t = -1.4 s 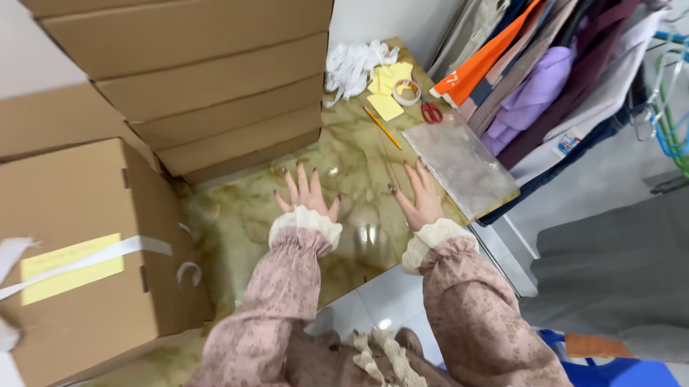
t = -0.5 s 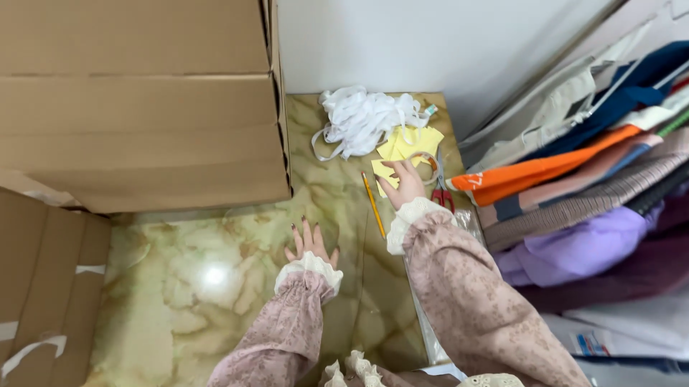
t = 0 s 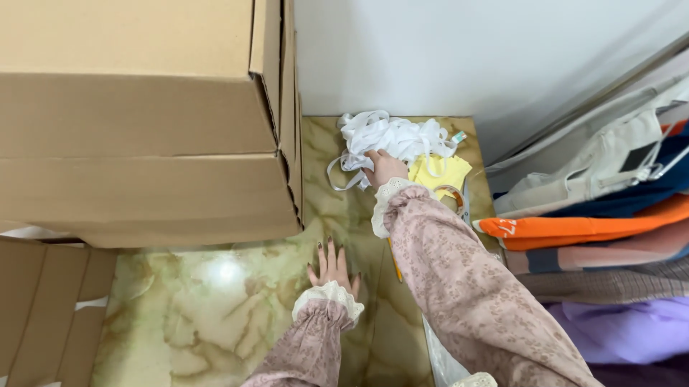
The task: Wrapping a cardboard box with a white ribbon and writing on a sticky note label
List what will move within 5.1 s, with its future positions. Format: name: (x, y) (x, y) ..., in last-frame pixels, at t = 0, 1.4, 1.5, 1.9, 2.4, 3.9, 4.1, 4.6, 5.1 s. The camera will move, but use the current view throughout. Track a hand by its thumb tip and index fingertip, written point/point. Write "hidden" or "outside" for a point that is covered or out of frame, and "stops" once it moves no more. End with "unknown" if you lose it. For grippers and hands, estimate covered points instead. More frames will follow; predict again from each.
long white ribbon: (364, 163) (425, 103) (443, 102) (439, 192) (419, 258) (286, 349) (304, 366) (345, 316) (293, 366)
left hand: (358, 277)/(341, 249) (355, 269)/(347, 253) (358, 267)/(349, 253) (355, 253)/(354, 248) (373, 313)/(363, 241) (279, 380)/(274, 383) (291, 382)/(286, 384) outside outside
right hand: (363, 168)/(367, 156) (450, 77)/(452, 73) (467, 73)/(470, 71) (452, 183)/(451, 182) (453, 311)/(446, 311) outside/(265, 351) (308, 359)/(311, 361) (478, 233)/(479, 240) (339, 330)/(329, 283)

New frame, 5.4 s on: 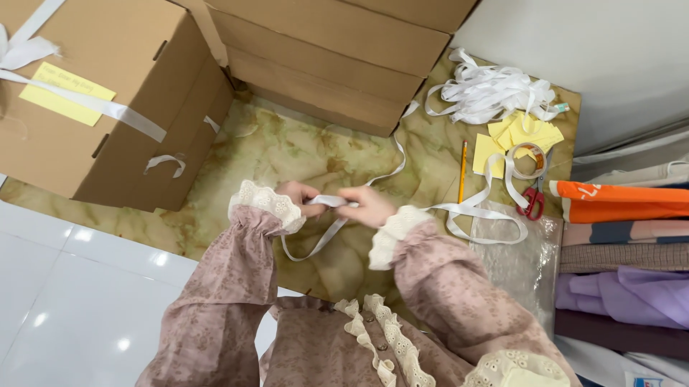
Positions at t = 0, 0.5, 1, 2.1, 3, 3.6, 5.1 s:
long white ribbon: (332, 201) (358, 173) (353, 182) (360, 203) (358, 198) (358, 197) (351, 194)
left hand: (323, 213)/(320, 216) (206, 188)/(207, 193) (291, 206)/(274, 178) (329, 207)/(315, 180) (260, 178)/(245, 155) (260, 175)/(244, 153) (286, 192)/(271, 170)
right hand: (338, 211)/(336, 210) (515, 169)/(514, 186) (445, 191)/(446, 194) (405, 208)/(405, 213) (477, 214)/(475, 213) (518, 227)/(529, 222) (405, 223)/(419, 202)

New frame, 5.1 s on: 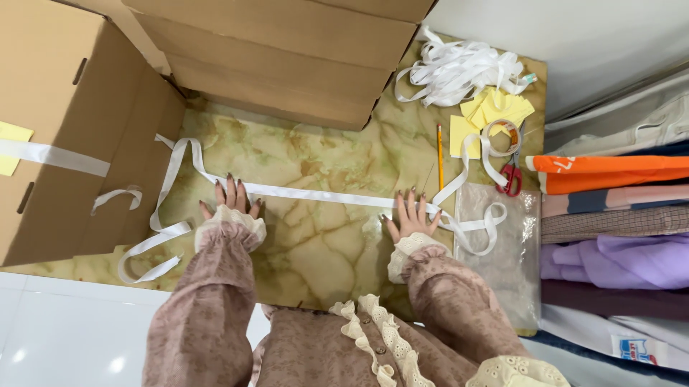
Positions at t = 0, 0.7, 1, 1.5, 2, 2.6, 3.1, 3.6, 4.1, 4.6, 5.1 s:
flat brown cardboard box: hidden outside outside outside outside outside outside (394, 130) (392, 254) (346, 232) (333, 206)
left hand: (259, 204)/(239, 182) (239, 145)/(207, 113) (154, 27)/outside unknown
right hand: (387, 218)/(398, 195) (396, 163)/(422, 123) (450, 77)/(501, 30) outside outside outside outside (597, 212)/(593, 184) (503, 300)/(517, 263) (441, 261)/(452, 221) (418, 234)/(430, 203)

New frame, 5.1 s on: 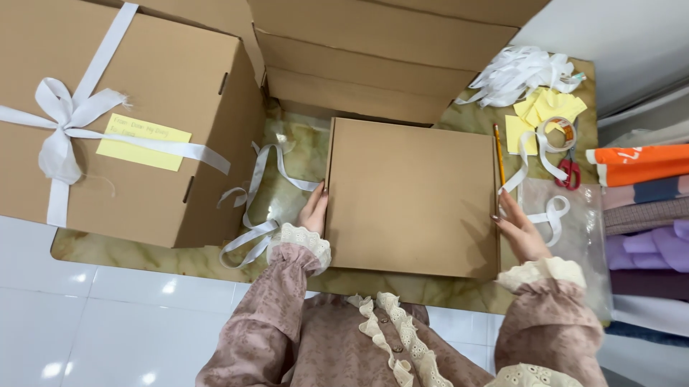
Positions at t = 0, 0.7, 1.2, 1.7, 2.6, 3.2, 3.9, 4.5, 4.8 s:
long white ribbon: (293, 181) (289, 177) (284, 175) (348, 162) (500, 179) (456, 180) (448, 181) (446, 177) (454, 164)
left hand: (325, 192)/(323, 182) (278, 208)/(279, 206) (286, 208)/(285, 204) (343, 192)/(334, 166) (438, 168)/(426, 198) (446, 183)/(443, 192) (447, 184)/(445, 188) (444, 178)/(441, 183) (443, 165)/(440, 173)
right hand: (497, 221)/(505, 192) (290, 189)/(294, 171) (286, 178)/(286, 181) (367, 142)/(362, 144) (659, 136)/(654, 137) (572, 169)/(574, 172) (510, 203)/(501, 212) (540, 195)/(535, 191) (595, 180)/(578, 178)

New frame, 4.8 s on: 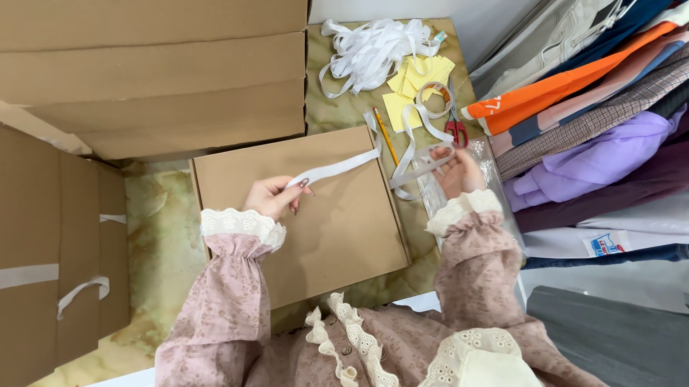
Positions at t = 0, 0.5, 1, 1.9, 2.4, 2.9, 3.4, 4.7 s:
long white ribbon: (328, 171) (308, 164) (244, 206) (74, 161) (246, 63) (265, 195) (267, 206) (232, 216)
left hand: (303, 185)/(305, 193) (264, 168)/(269, 178) (161, 154)/(183, 168) outside/(46, 129) (248, 119)/(254, 137) (271, 153)/(278, 163) (249, 195)/(249, 179) (114, 270)/(108, 277)
right hand: (458, 147)/(446, 148) (513, 93)/(500, 98) (506, 63)/(480, 66) (287, 140)/(256, 85) (218, 219)/(207, 197) (227, 185)/(222, 188) (240, 195)/(239, 218) (255, 199)/(244, 200)

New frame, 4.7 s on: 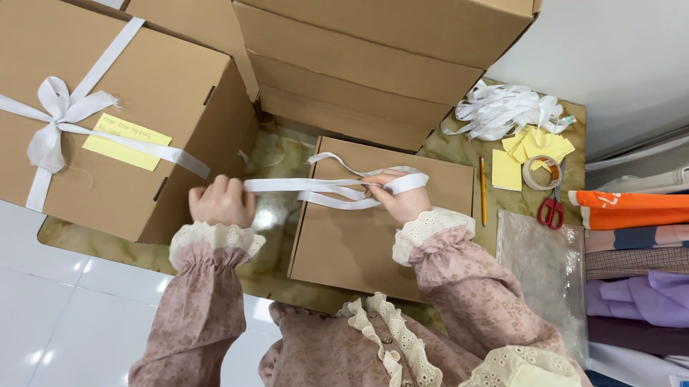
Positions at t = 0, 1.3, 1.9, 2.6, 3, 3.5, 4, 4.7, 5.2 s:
long white ribbon: (344, 191) (363, 210) (367, 218) (367, 221) (365, 228) (370, 227) (371, 234) stops
left hand: (244, 192)/(239, 194) (353, 207)/(348, 210) (331, 250)/(327, 256) (344, 274)/(339, 279) (347, 279)/(342, 284) (348, 292)/(344, 299) (290, 326)/(290, 329) (272, 330)/(271, 311) (327, 255)/(327, 250)
right hand: (369, 186)/(360, 182) (373, 207)/(366, 206) (423, 159)/(416, 173) (449, 119)/(454, 131) (382, 239)/(379, 244) (363, 249)/(363, 246) (371, 251)/(374, 255) (367, 257)/(370, 261) (372, 269)/(372, 271)

